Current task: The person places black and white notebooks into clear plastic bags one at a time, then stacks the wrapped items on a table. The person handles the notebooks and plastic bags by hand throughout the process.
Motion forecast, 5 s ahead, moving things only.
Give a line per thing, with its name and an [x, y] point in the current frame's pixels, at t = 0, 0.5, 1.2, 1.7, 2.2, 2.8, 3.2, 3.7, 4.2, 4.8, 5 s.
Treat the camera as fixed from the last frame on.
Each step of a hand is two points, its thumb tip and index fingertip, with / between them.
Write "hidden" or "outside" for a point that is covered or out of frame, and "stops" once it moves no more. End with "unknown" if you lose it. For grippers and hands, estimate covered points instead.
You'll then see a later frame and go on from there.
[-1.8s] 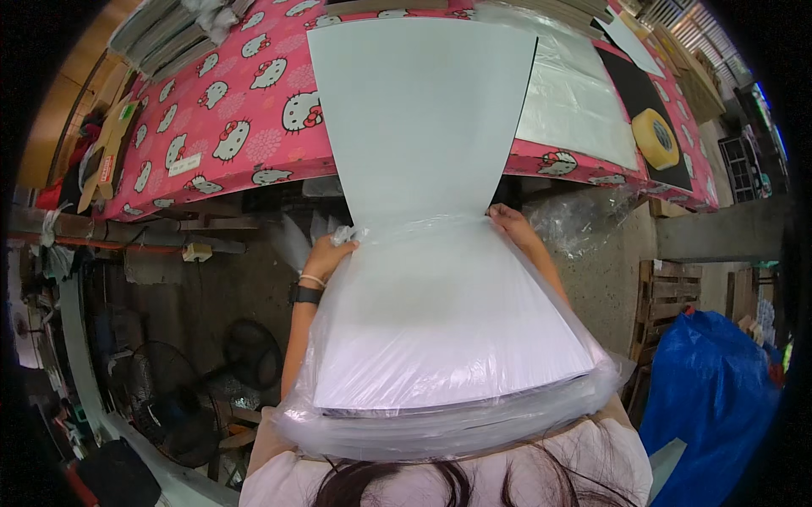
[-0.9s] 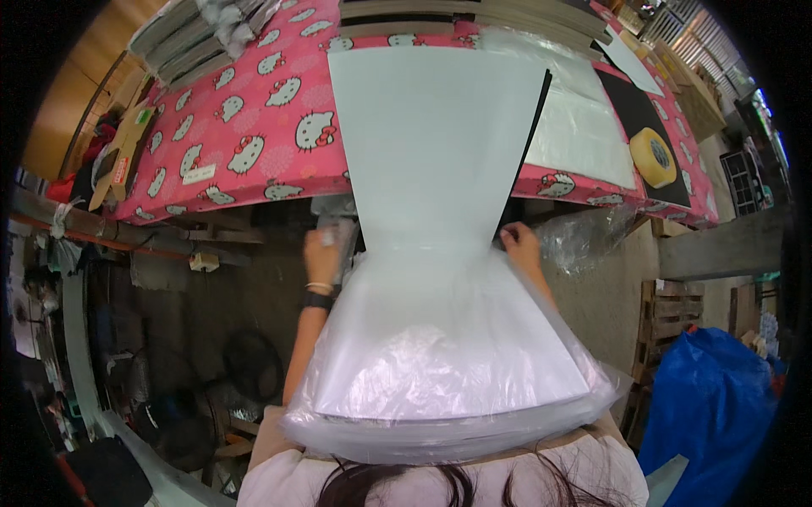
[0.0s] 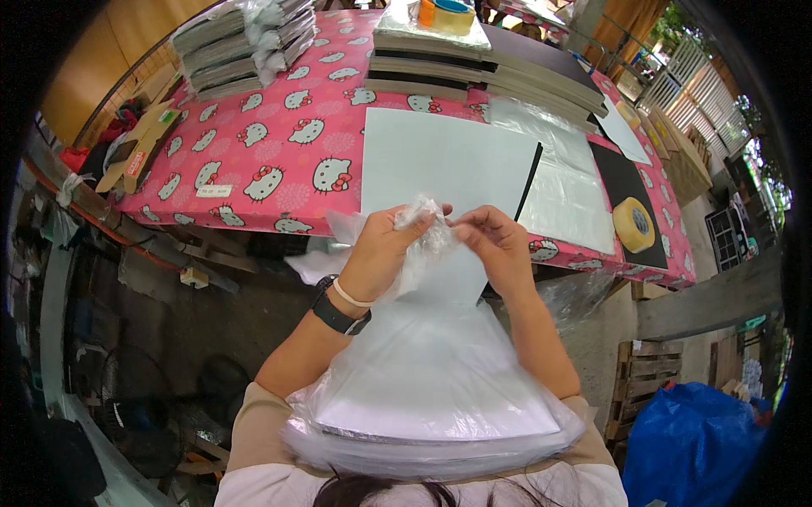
bunch of clear plastic bags: [409, 241] [398, 241] [395, 240] [359, 245] [262, 224] [324, 268] [322, 280] [301, 256] [346, 191] [327, 275] [332, 299]
black and white notebook: [441, 190] [441, 190] [441, 190] [441, 190] [441, 190] [441, 190] [441, 190] [441, 190] [445, 205] [450, 250] [444, 247]
clear plastic bag: hidden hidden [421, 253] [416, 249] [486, 269] [459, 280] [414, 288] [421, 268] [475, 148] [458, 237] [446, 244]
left hand: [431, 209]/[445, 207] [437, 220]/[447, 213] [432, 226]/[435, 225] [395, 230]/[417, 231] [236, 205]/[232, 183] [316, 298]/[332, 302] [277, 241]/[313, 226] [269, 237]/[306, 209] [371, 128]/[369, 105] [358, 225]/[364, 219] [358, 262]/[358, 259]
right hand: [458, 224]/[457, 226] [452, 230]/[450, 241] [461, 226]/[460, 239] [471, 215]/[464, 228] [560, 206]/[549, 210] [582, 255]/[545, 245] [507, 359]/[471, 345] [527, 298]/[492, 300] [529, 165]/[536, 145] [549, 262]/[545, 250] [514, 289]/[514, 283]

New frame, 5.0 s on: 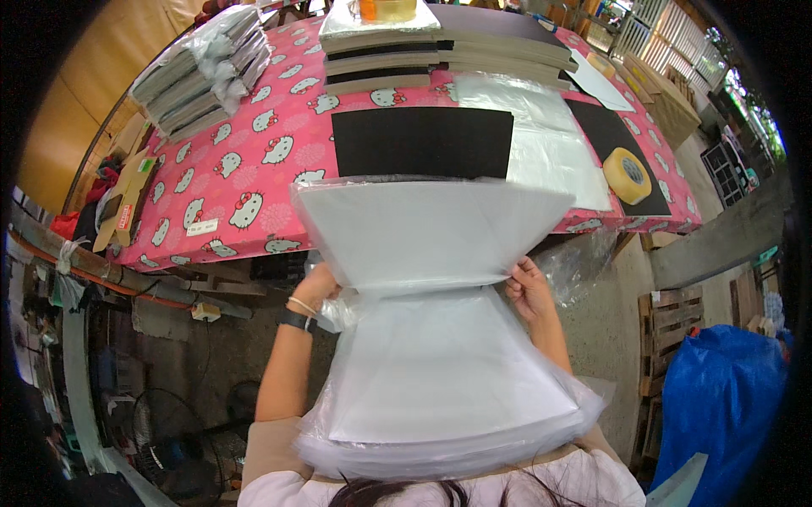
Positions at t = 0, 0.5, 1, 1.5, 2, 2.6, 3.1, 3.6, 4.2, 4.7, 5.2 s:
bunch of clear plastic bags: [335, 308] [310, 276] [381, 237] [379, 234] [373, 234] [377, 245] [274, 265] [321, 293] [336, 244] [326, 232] [321, 288]
black and white notebook: [429, 237] [437, 370] stops
black and white notebook: [422, 150] [422, 150] [422, 150] [422, 150] [422, 150] [422, 150] [422, 150] [422, 150] [422, 150] [421, 233] [437, 220]
clear plastic bag: [429, 234] [437, 375] stops
clear plastic bag: hidden hidden hidden hidden hidden [422, 245] [446, 241] [422, 297] [414, 173] [414, 187] [436, 221]
left hand: [353, 267]/[353, 264] [288, 248]/[281, 243] [378, 183]/[416, 169] [420, 229]/[418, 219] [416, 227]/[418, 222] [392, 232]/[401, 245] [232, 243]/[232, 232] [279, 258]/[319, 253] [315, 170]/[303, 131] [313, 184]/[305, 158] [348, 276]/[348, 273]
right hand: [515, 265]/[514, 259] [508, 257]/[499, 251] [425, 243]/[423, 226] [440, 230]/[442, 232] [438, 233]/[444, 241] [440, 242]/[436, 245] [489, 218]/[474, 209] [549, 300]/[524, 306] [527, 165]/[522, 144] [541, 189]/[539, 177] [524, 257]/[518, 250]

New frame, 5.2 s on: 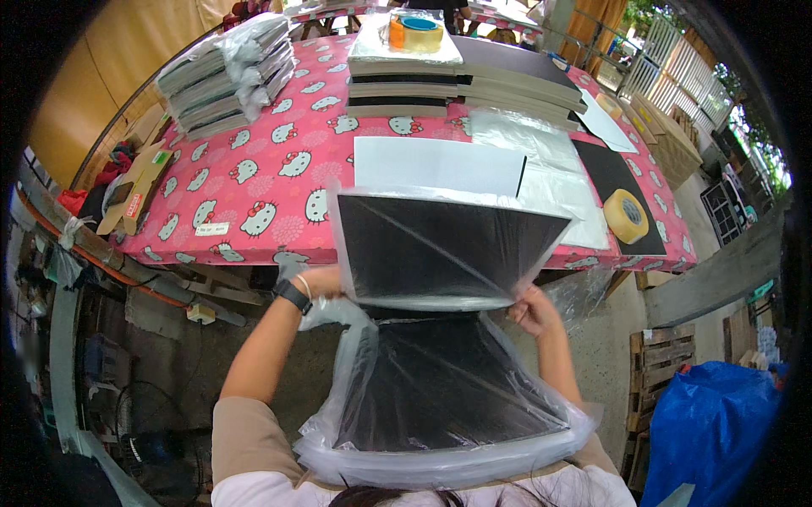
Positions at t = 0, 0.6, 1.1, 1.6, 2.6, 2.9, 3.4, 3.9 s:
bunch of clear plastic bags: [324, 304] [317, 273] [386, 256] [393, 270] [312, 248] [339, 322] [305, 287] [315, 300]
black and white notebook: [441, 250] [438, 390] stops
clear plastic bag: [441, 250] [438, 394] [443, 401] stops
clear plastic bag: hidden hidden hidden hidden [481, 290] [407, 298] [389, 325] [393, 287]
left hand: [352, 295]/[351, 293] [318, 234]/[340, 229] [395, 205]/[420, 192] [431, 240]/[438, 244] [349, 239]/[349, 220] [297, 246]/[341, 257] [260, 254]/[297, 248] [274, 262]/[290, 225]
right hand: [521, 289]/[516, 283] [481, 333]/[464, 332] [434, 253]/[434, 248] [445, 249]/[444, 260] [471, 245]/[452, 245] [516, 366]/[500, 358] [514, 377]/[492, 372] [515, 339]/[485, 328]

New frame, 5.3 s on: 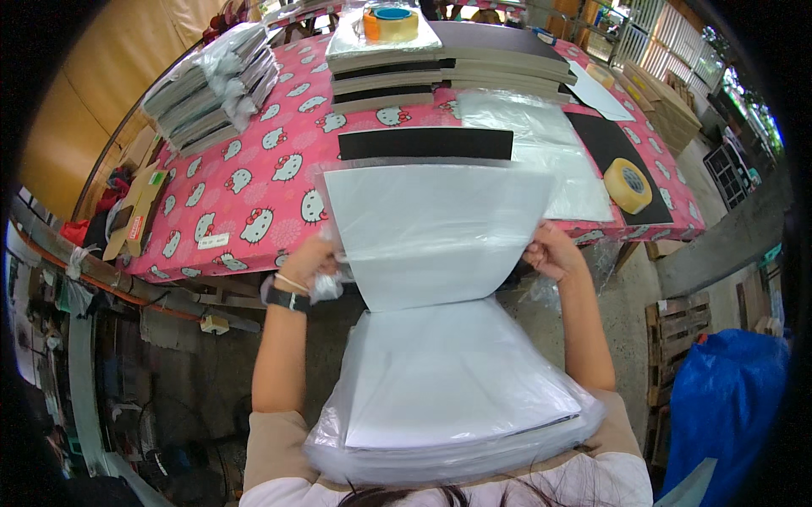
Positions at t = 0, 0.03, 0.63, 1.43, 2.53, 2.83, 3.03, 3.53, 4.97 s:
bunch of clear plastic bags: [325, 281] [328, 286] [338, 291] [333, 302] [373, 245] [390, 231] [392, 237] [396, 243] [358, 275]
black and white notebook: [434, 234] [432, 231] [434, 335] [449, 403] [441, 375] stops
clear plastic bag: [434, 213] [432, 212] [434, 335] [449, 403] [441, 380] stops
clear plastic bag: hidden hidden hidden hidden hidden hidden [424, 230] [423, 237] [435, 260]
left hand: [339, 247]/[341, 242] [344, 254]/[347, 248] [365, 310]/[362, 309] [371, 314]/[366, 305] [358, 189]/[393, 165] [427, 230]/[413, 194] [390, 220]/[405, 213] [421, 239]/[424, 227] [336, 247]/[346, 244]
right hand: [532, 229]/[525, 220] [529, 233]/[523, 225] [517, 314]/[511, 310] [499, 307]/[500, 304] [425, 261]/[424, 240] [423, 258]/[438, 258] [450, 233]/[460, 244] [445, 229]/[451, 239] [544, 206]/[532, 209]

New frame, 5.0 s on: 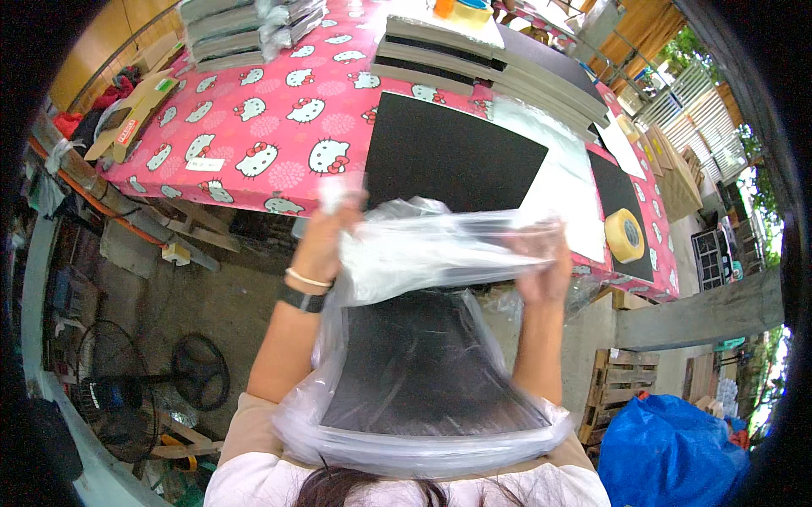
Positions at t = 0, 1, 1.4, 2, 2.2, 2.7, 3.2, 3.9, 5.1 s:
bunch of clear plastic bags: [355, 241] [332, 253] [330, 260] [339, 229] [349, 204] [346, 217] [324, 242] [310, 250] [434, 212]
black and white notebook: [444, 177] [444, 177] [444, 177] [444, 177] [443, 197] [460, 219] [447, 250] [401, 364] [448, 369]
clear plastic bag: [444, 247] [517, 307] [472, 275] [479, 163] [470, 142] [478, 194] [460, 241] [401, 371] [429, 372]
left hand: [342, 205]/[352, 204] [283, 231]/[331, 219] [292, 221]/[337, 222] [351, 139]/[347, 111] [359, 126]/[363, 92] [340, 164]/[352, 136] [353, 194]/[359, 191] [335, 269]/[321, 264] [452, 195]/[465, 190]
right hand: [563, 229]/[551, 228] [581, 289]/[561, 279] [490, 277]/[507, 248] [541, 195]/[539, 176] [527, 178]/[534, 151] [536, 223]/[563, 183] [531, 252]/[522, 239] [464, 284]/[460, 286] [459, 229]/[456, 228]

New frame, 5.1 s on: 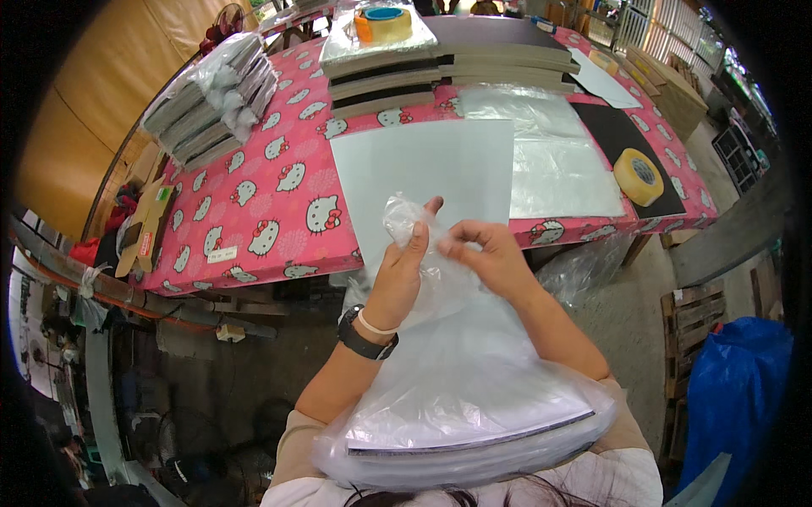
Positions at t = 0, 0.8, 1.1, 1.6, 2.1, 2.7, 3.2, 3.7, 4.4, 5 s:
bunch of clear plastic bags: [412, 241] [411, 250] [410, 254] [362, 295] [325, 274] [326, 354] [331, 311] [339, 245] [319, 285] [328, 298]
black and white notebook: [428, 196] [428, 196] [428, 196] [428, 196] [428, 196] [428, 196] [428, 196] [419, 218] [420, 275] [424, 256]
clear plastic bag: hidden [442, 263] [441, 263] [446, 271] [426, 304] [438, 314] [410, 296] [411, 152] [430, 245] [432, 213]
left hand: [419, 221]/[438, 207] [432, 240]/[437, 236] [423, 235]/[441, 239] [342, 263]/[354, 254] [450, 327]/[438, 275] [278, 295]/[311, 272] [289, 264]/[332, 249] [328, 160]/[318, 132] [323, 256]/[320, 259] [337, 243]/[341, 231]
right hand: [443, 247]/[443, 246] [453, 232]/[456, 247] [454, 231]/[457, 246] [539, 211]/[532, 220] [433, 279]/[438, 282] [540, 246]/[493, 231] [559, 298]/[480, 290] [503, 143]/[499, 121] [546, 231]/[548, 217] [565, 227]/[551, 220]

